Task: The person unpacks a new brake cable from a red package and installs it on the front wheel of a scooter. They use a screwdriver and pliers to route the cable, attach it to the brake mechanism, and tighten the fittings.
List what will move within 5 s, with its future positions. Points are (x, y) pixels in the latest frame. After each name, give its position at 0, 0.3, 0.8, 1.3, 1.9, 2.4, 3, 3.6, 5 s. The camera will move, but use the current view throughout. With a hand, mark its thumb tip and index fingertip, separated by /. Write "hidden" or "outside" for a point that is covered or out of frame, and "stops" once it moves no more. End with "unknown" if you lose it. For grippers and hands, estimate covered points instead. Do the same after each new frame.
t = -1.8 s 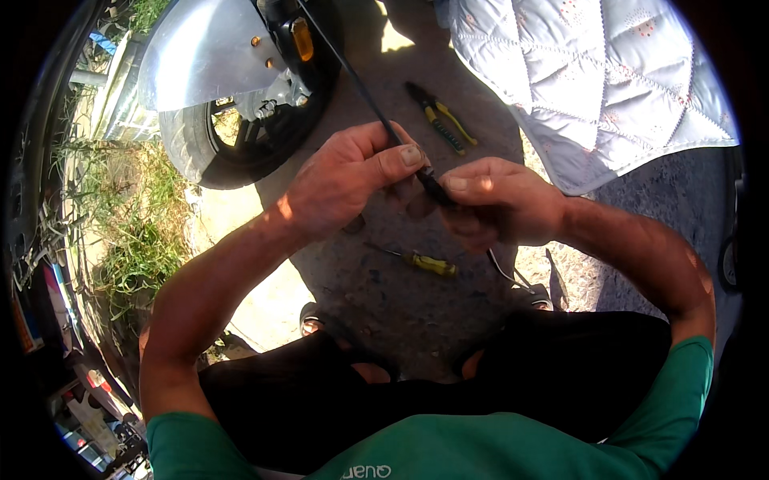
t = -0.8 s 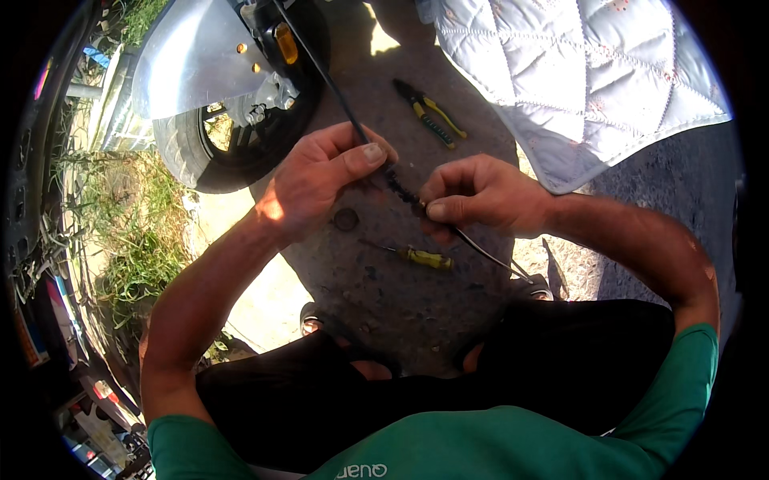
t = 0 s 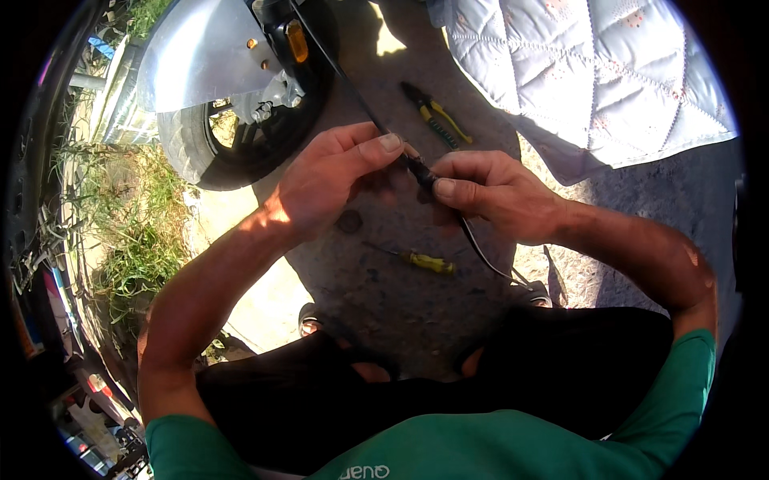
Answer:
black brake cable with metal fitting: (421, 172) (455, 164) (459, 173) (458, 180) (445, 183) (447, 177) (447, 167) stops
left hand: (394, 149)/(404, 160) (407, 177)/(427, 169) (434, 165)/(436, 173) (432, 178)/(432, 181) (427, 190)/(424, 183) (424, 183)/(424, 183) (426, 177)/(428, 180) (429, 177)/(430, 180) (435, 171)/(434, 166)
right hand: (437, 184)/(430, 204) (473, 170)/(459, 199) (474, 185)/(459, 204) (470, 196)/(465, 205) (446, 205)/(457, 201) (449, 207)/(462, 194) (446, 197)/(464, 189) (441, 200)/(469, 189) (441, 194)/(464, 179)

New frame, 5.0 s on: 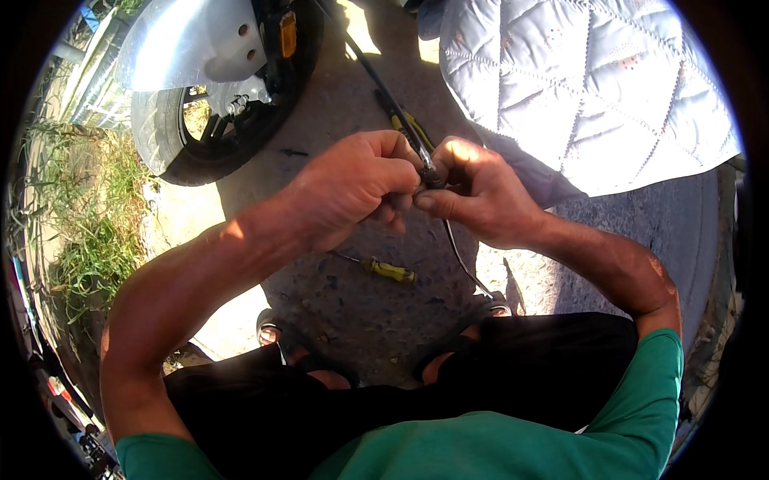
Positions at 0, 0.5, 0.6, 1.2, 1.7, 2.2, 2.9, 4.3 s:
black brake cable with metal fitting: (429, 175) (433, 176) (431, 175) (428, 181) (431, 177) (432, 179) (434, 193) (419, 200)
left hand: (417, 181)/(415, 177) (422, 176)/(415, 184) (422, 178)/(412, 186) (415, 187)/(412, 190) (417, 184)/(413, 191) (423, 180)/(411, 188) (380, 183)/(373, 188) (404, 187)/(402, 187)
right hand: (419, 204)/(441, 191) (425, 204)/(448, 192) (424, 205)/(444, 190) (422, 210)/(436, 193) (424, 208)/(433, 193) (422, 206)/(434, 193) (433, 216)/(442, 210) (415, 222)/(426, 204)

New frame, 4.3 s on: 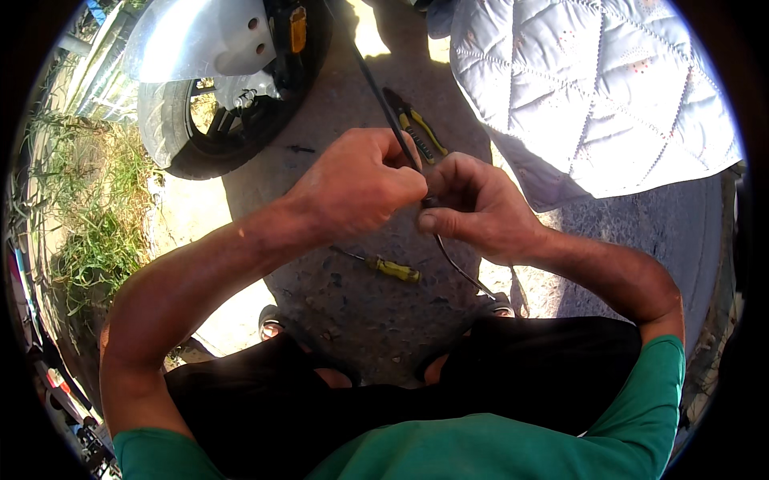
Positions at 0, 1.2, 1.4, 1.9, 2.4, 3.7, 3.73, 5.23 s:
black brake cable with metal fitting: (428, 198) (431, 189) (432, 190) (447, 166) (455, 152) (455, 171) (452, 168) (443, 169)
left hand: (414, 185)/(410, 185) (418, 173)/(420, 174) (419, 174)/(423, 175) (420, 160)/(429, 155) (437, 144)/(440, 145) (430, 128)/(437, 130) (420, 132)/(429, 132) (416, 166)/(416, 169)
right hand: (423, 220)/(434, 202) (428, 212)/(434, 196) (427, 216)/(434, 197) (441, 191)/(434, 189) (466, 164)/(450, 184) (458, 191)/(448, 205) (457, 189)/(446, 201) (462, 169)/(451, 192)

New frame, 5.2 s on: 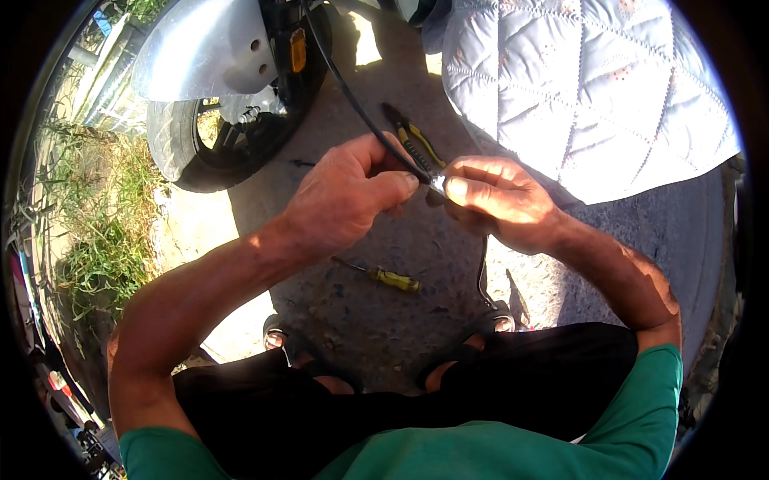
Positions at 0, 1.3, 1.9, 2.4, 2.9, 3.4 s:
black brake cable with metal fitting: (435, 184) (428, 195) (396, 198) (438, 181) (408, 203) (395, 197)
left hand: (410, 181)/(410, 184) (383, 154)/(378, 157) (392, 179)/(382, 177) (423, 154)/(422, 171) (399, 161)/(376, 183) (412, 174)/(380, 197)
right hand: (452, 184)/(443, 204) (437, 195)/(412, 203) (401, 212)/(401, 221) (433, 166)/(424, 188) (417, 204)/(409, 209) (391, 215)/(401, 201)

